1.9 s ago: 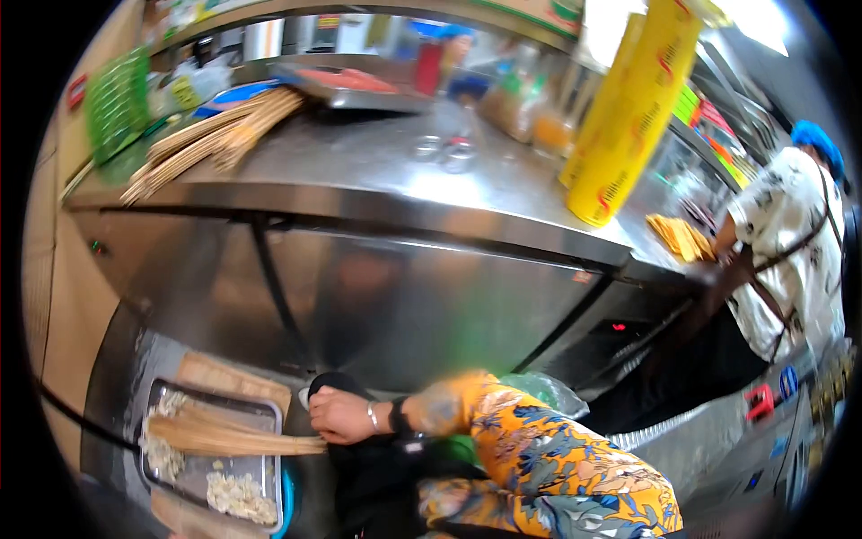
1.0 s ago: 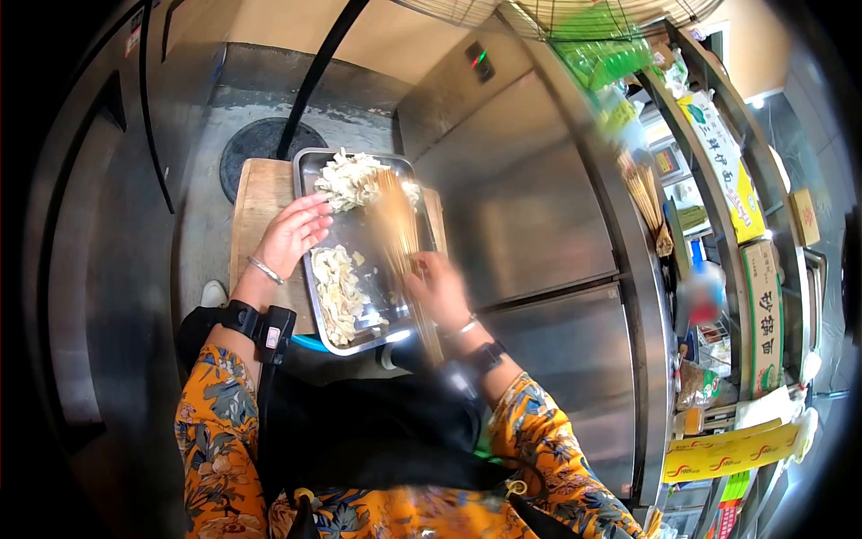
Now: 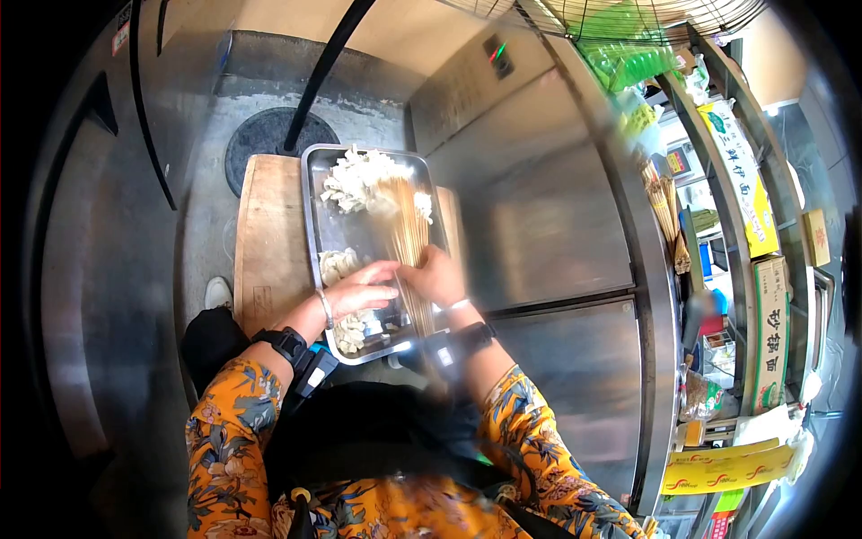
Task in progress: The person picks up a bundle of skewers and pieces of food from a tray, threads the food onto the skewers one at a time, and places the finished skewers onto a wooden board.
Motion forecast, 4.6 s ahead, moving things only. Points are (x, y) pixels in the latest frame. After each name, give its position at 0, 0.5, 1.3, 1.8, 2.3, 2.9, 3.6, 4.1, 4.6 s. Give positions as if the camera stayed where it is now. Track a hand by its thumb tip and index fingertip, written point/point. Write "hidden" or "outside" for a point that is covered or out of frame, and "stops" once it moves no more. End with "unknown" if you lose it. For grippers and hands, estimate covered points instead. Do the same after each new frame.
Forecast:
bundle of bamboo skewers: (415, 276) (452, 313) (418, 342) (399, 340) (397, 331) (381, 343) (392, 339) (413, 355) (406, 345)
left hand: (393, 292)/(397, 265) (415, 333)/(424, 302) (396, 330)/(405, 302) (413, 308)/(410, 303) (417, 312)/(421, 295) (416, 291)/(427, 295) (436, 302)/(434, 298) (444, 342)/(435, 314) (420, 272)/(417, 275)
right hand: (405, 269)/(423, 263) (431, 298)/(429, 284) (424, 320)/(422, 315) (432, 319)/(428, 305) (442, 319)/(434, 302) (421, 337)/(417, 313) (444, 298)/(432, 299) (431, 302)/(424, 298) (440, 303)/(427, 294)

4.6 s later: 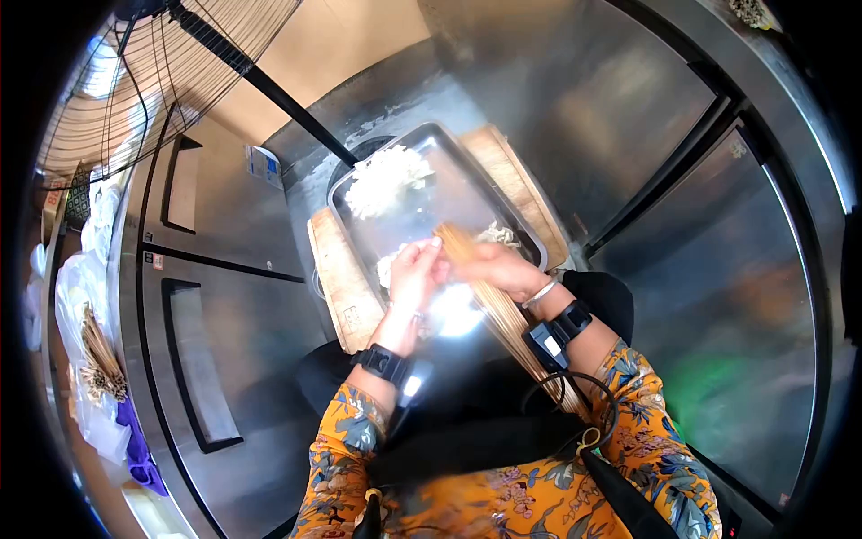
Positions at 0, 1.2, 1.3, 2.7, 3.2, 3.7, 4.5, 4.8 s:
left hand: (436, 243)/(438, 246) (405, 244)/(409, 242) (411, 251)/(416, 245) (404, 244)/(404, 236) (416, 234)/(414, 228) (425, 229)/(426, 226) stops
right hand: (456, 268)/(448, 262) (473, 260)/(469, 256) (472, 261)/(468, 258) (468, 261)/(466, 265) (471, 266)/(472, 268) stops

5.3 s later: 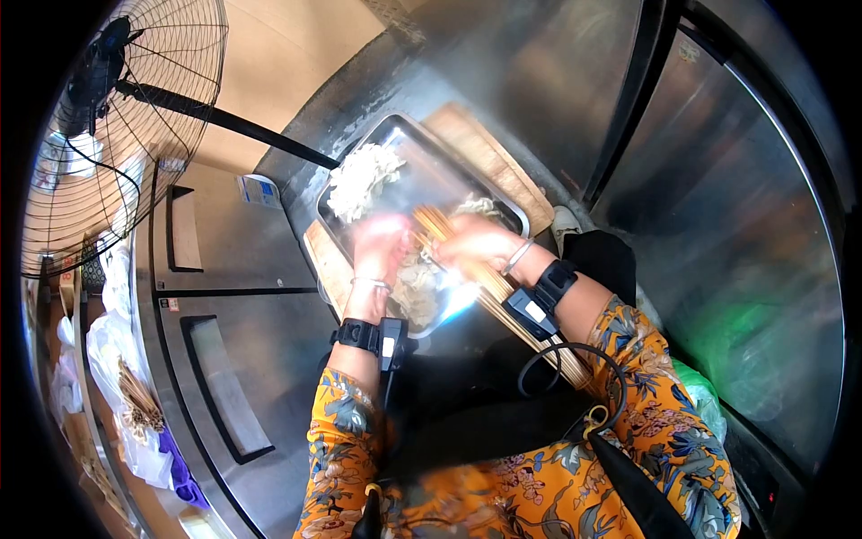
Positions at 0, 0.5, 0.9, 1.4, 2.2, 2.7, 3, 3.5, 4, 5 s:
left hand: (398, 226)/(398, 218) (400, 226)/(399, 216) (398, 225)/(395, 216) (397, 220)/(397, 211) (391, 222)/(390, 211) (403, 228)/(410, 225) (409, 235)/(420, 231) (392, 230)/(397, 232) (395, 222)/(396, 223) (399, 228)/(394, 213)

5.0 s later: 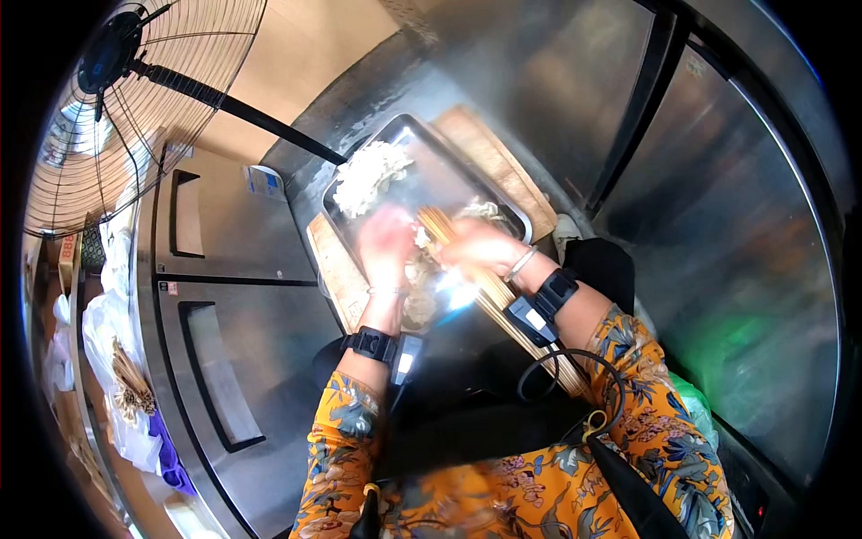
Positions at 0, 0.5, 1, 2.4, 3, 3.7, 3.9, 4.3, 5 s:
left hand: (404, 224)/(400, 210) (398, 220)/(397, 212) (406, 226)/(412, 220) (423, 227)/(427, 226) (414, 232)/(417, 233) (398, 231)/(397, 223) (396, 253)/(398, 245) (412, 269)/(418, 256) (423, 282)/(422, 274)

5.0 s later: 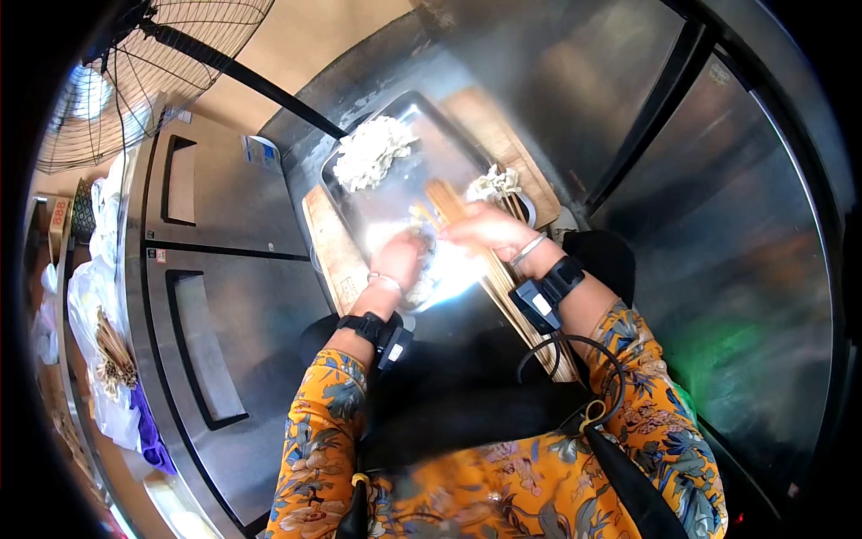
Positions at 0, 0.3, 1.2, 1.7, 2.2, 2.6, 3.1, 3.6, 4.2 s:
left hand: (421, 261)/(421, 253) (406, 235)/(405, 229) (409, 210)/(412, 204) (403, 200)/(409, 198) (415, 215)/(421, 214) (418, 208)/(420, 210) (428, 207)/(428, 208) (416, 200)/(423, 199) (415, 213)/(416, 208)

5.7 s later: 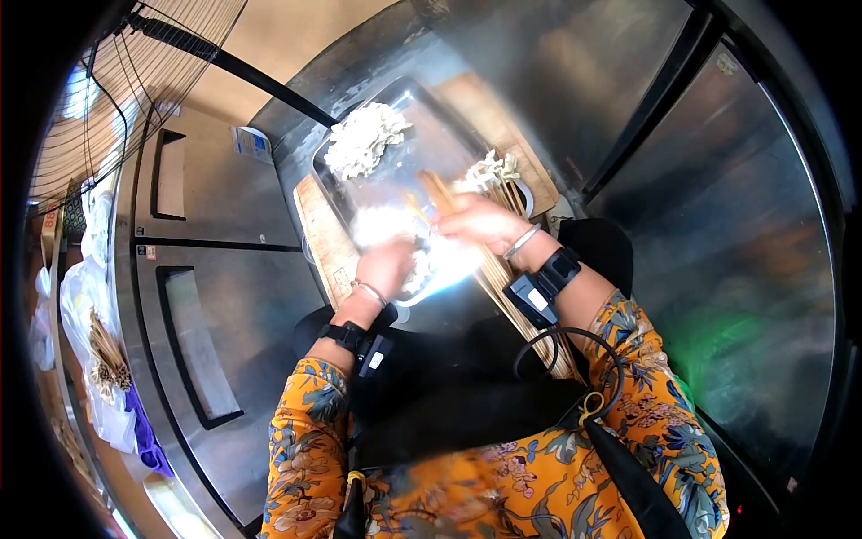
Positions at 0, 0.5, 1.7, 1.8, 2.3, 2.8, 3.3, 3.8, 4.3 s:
left hand: (409, 265)/(414, 254) (398, 237)/(402, 229) (390, 200)/(395, 194) (388, 194)/(394, 190) (398, 188)/(395, 189) (394, 195)/(396, 193) (415, 193)/(415, 184) (396, 191)/(392, 185) (388, 186)/(386, 176)

